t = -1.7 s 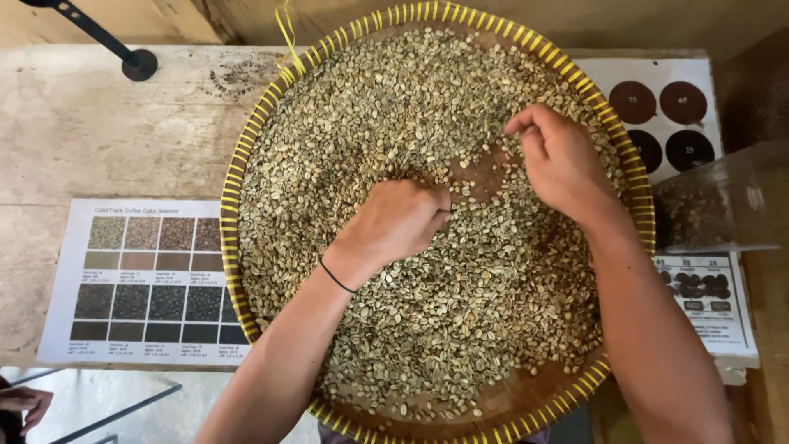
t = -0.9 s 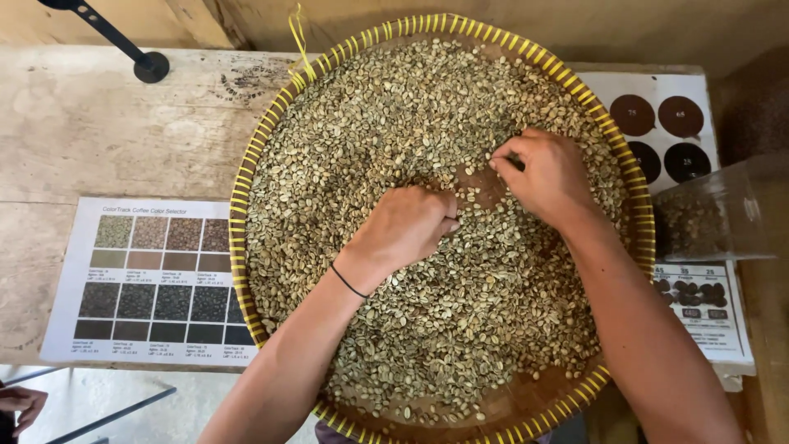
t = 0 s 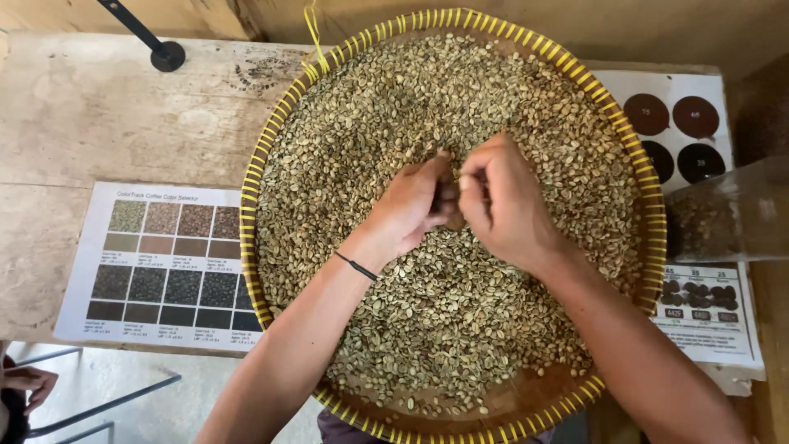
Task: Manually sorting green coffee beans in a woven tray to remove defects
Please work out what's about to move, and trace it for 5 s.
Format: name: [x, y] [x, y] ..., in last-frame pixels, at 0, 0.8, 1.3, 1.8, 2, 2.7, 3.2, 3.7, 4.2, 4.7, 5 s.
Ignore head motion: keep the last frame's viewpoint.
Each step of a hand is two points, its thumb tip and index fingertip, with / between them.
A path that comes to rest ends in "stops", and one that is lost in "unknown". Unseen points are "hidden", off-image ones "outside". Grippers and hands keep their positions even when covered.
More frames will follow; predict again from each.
left hand: [448, 157]/[461, 179] [378, 115]/[391, 154] [374, 121]/[385, 156] [400, 155]/[400, 167] [419, 172]/[418, 174] [435, 197]/[440, 191] [474, 215]/[485, 206] [478, 207]/[485, 196] [471, 205]/[479, 202] [482, 211]/[490, 205] [471, 207]/[479, 203]
right hand: [473, 176]/[465, 176] [427, 231]/[416, 222] [390, 240]/[369, 202] [489, 205]/[477, 198] [501, 194]/[492, 187] [518, 185]/[482, 164] [517, 202]/[500, 192] [530, 203]/[513, 194] [504, 200]/[499, 195] [523, 193]/[525, 194] [519, 194]/[519, 191]

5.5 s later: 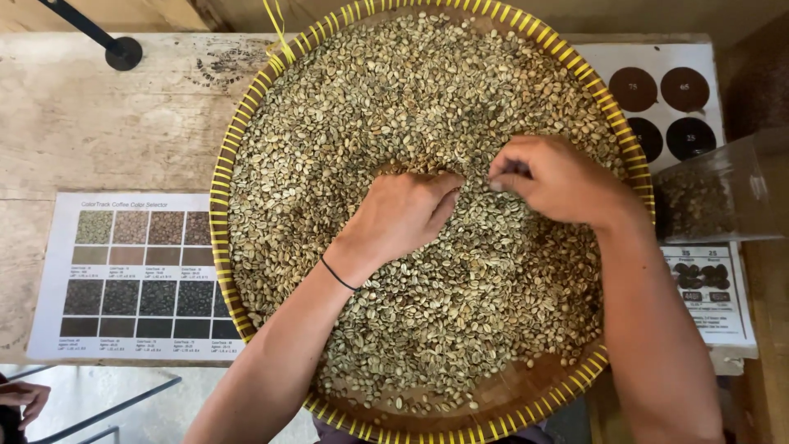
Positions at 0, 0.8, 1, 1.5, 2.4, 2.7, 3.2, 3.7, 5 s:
left hand: [454, 196]/[457, 191] [402, 138]/[410, 164] [406, 145]/[417, 184] [424, 215]/[416, 207] [425, 221]/[432, 219] [410, 214]/[432, 217] [437, 210]/[444, 204] [422, 213]/[431, 218] [384, 136]/[397, 131]
right hand: [502, 182]/[499, 188] [489, 180]/[479, 178] [482, 188]/[476, 184] [450, 233]/[451, 209] [477, 240]/[466, 238] [472, 248]/[463, 241] [491, 201]/[485, 201] [478, 196]/[469, 190] [498, 167]/[484, 173]

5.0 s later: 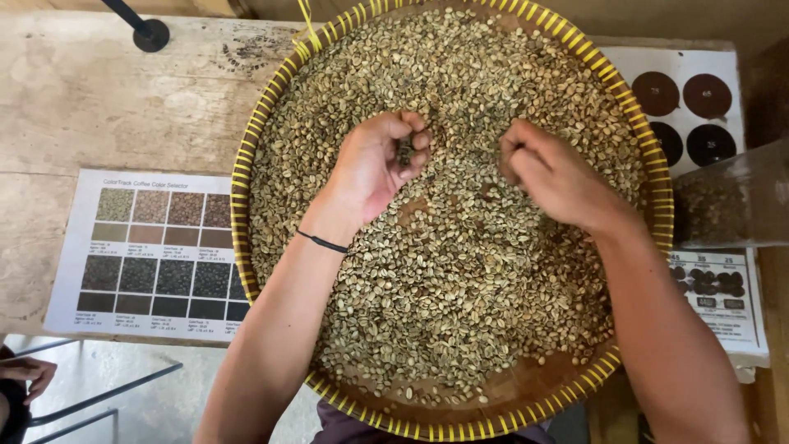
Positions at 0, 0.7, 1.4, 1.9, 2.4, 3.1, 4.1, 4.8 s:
left hand: [407, 127]/[420, 123] [427, 153]/[450, 164] [427, 195]/[432, 190] [426, 155]/[435, 170] [437, 126]/[436, 148] [435, 209]/[440, 214] [443, 224]/[438, 222] [434, 202]/[438, 192]
right hand: [518, 163]/[504, 168] [488, 207]/[485, 194] [505, 174]/[498, 167] [463, 202]/[463, 192] [459, 188]/[470, 191] [465, 230]/[461, 216] [492, 209]/[486, 198] [462, 216]/[464, 198]

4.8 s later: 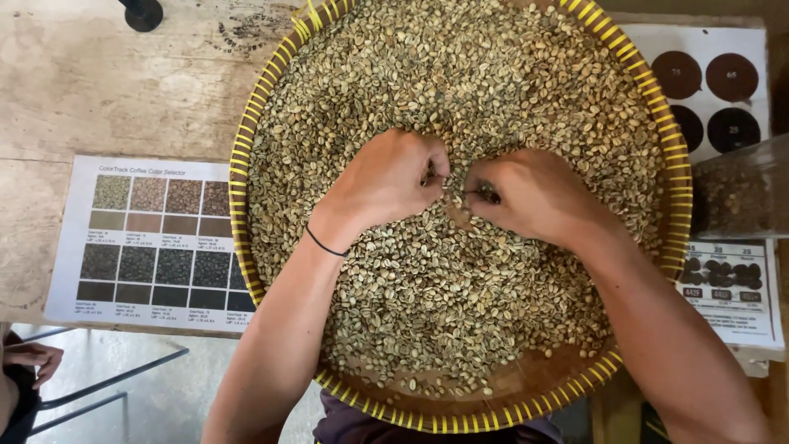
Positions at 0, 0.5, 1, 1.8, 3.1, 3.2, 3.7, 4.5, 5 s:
left hand: [442, 188]/[446, 177] [465, 208]/[472, 198] [493, 213]/[498, 210] [452, 122]/[471, 147] [491, 223]/[500, 206] [495, 225]/[504, 206] [496, 217]/[502, 211] [487, 179]/[487, 186] [458, 157]/[476, 173]
right hand: [471, 203]/[473, 184] [512, 167]/[501, 163] [521, 129]/[510, 145] [507, 210]/[500, 200] [513, 220]/[514, 211] [515, 219]/[513, 212] [538, 205]/[527, 193] [508, 231]/[500, 218] [506, 225]/[500, 218]

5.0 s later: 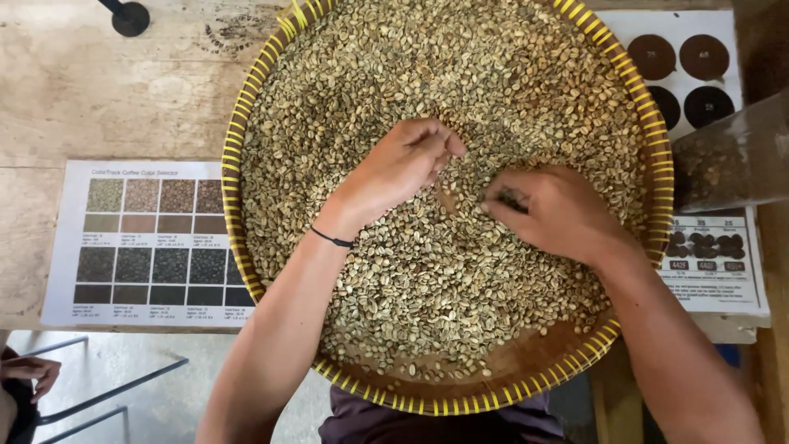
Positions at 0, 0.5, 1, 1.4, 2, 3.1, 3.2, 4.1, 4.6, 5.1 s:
handful of picked coffee beans: hidden [403, 204] [396, 198] [389, 194] [379, 186] hidden hidden hidden hidden hidden
handful of picked coffee beans: [510, 200] hidden hidden hidden hidden [463, 163] [468, 157] hidden hidden hidden
left hand: [440, 141]/[458, 156] [416, 216]/[424, 209] [427, 230]/[436, 222] [425, 233]/[426, 227] [388, 166]/[399, 168] [383, 184]/[392, 176] [390, 190]/[400, 185] [400, 198]/[406, 192] [388, 190]/[400, 194] [404, 186]/[413, 186]
right hand: [491, 207]/[485, 201] [442, 224]/[438, 224] [489, 185]/[477, 193] [469, 198]/[477, 224] [441, 211]/[430, 206] [453, 137]/[435, 145] [454, 135]/[431, 135] [457, 164]/[438, 157] [449, 160]/[436, 147] [457, 130]/[455, 142]

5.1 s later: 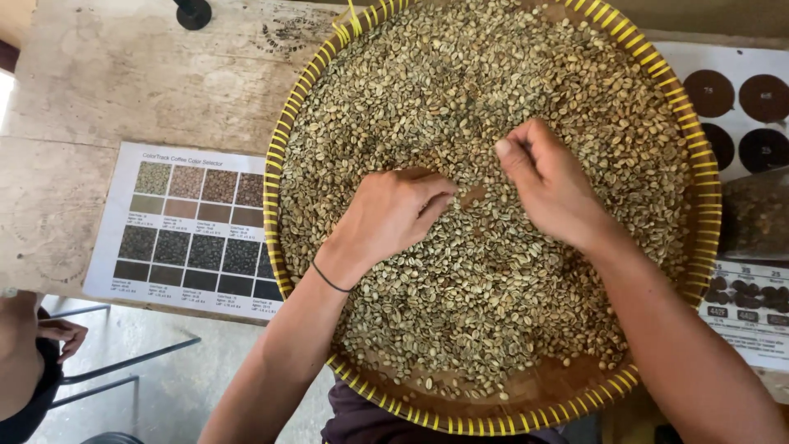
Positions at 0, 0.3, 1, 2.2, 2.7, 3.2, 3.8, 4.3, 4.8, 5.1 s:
left hand: [447, 199]/[455, 200] [450, 196]/[462, 198] [448, 217]/[457, 207] [434, 209]/[452, 211] [430, 167]/[430, 167] [421, 167]/[432, 169] [449, 238]/[456, 234] [445, 244]/[448, 239] [436, 186]/[446, 183] [436, 165]/[445, 172]
right hand: [507, 149]/[502, 160] [512, 152]/[499, 148] [499, 172]/[485, 147] [465, 248]/[461, 233] [455, 235]/[446, 227] [465, 233]/[456, 228] [488, 222]/[480, 216] [503, 203]/[487, 201] [485, 243]/[479, 230] [503, 210]/[490, 205]

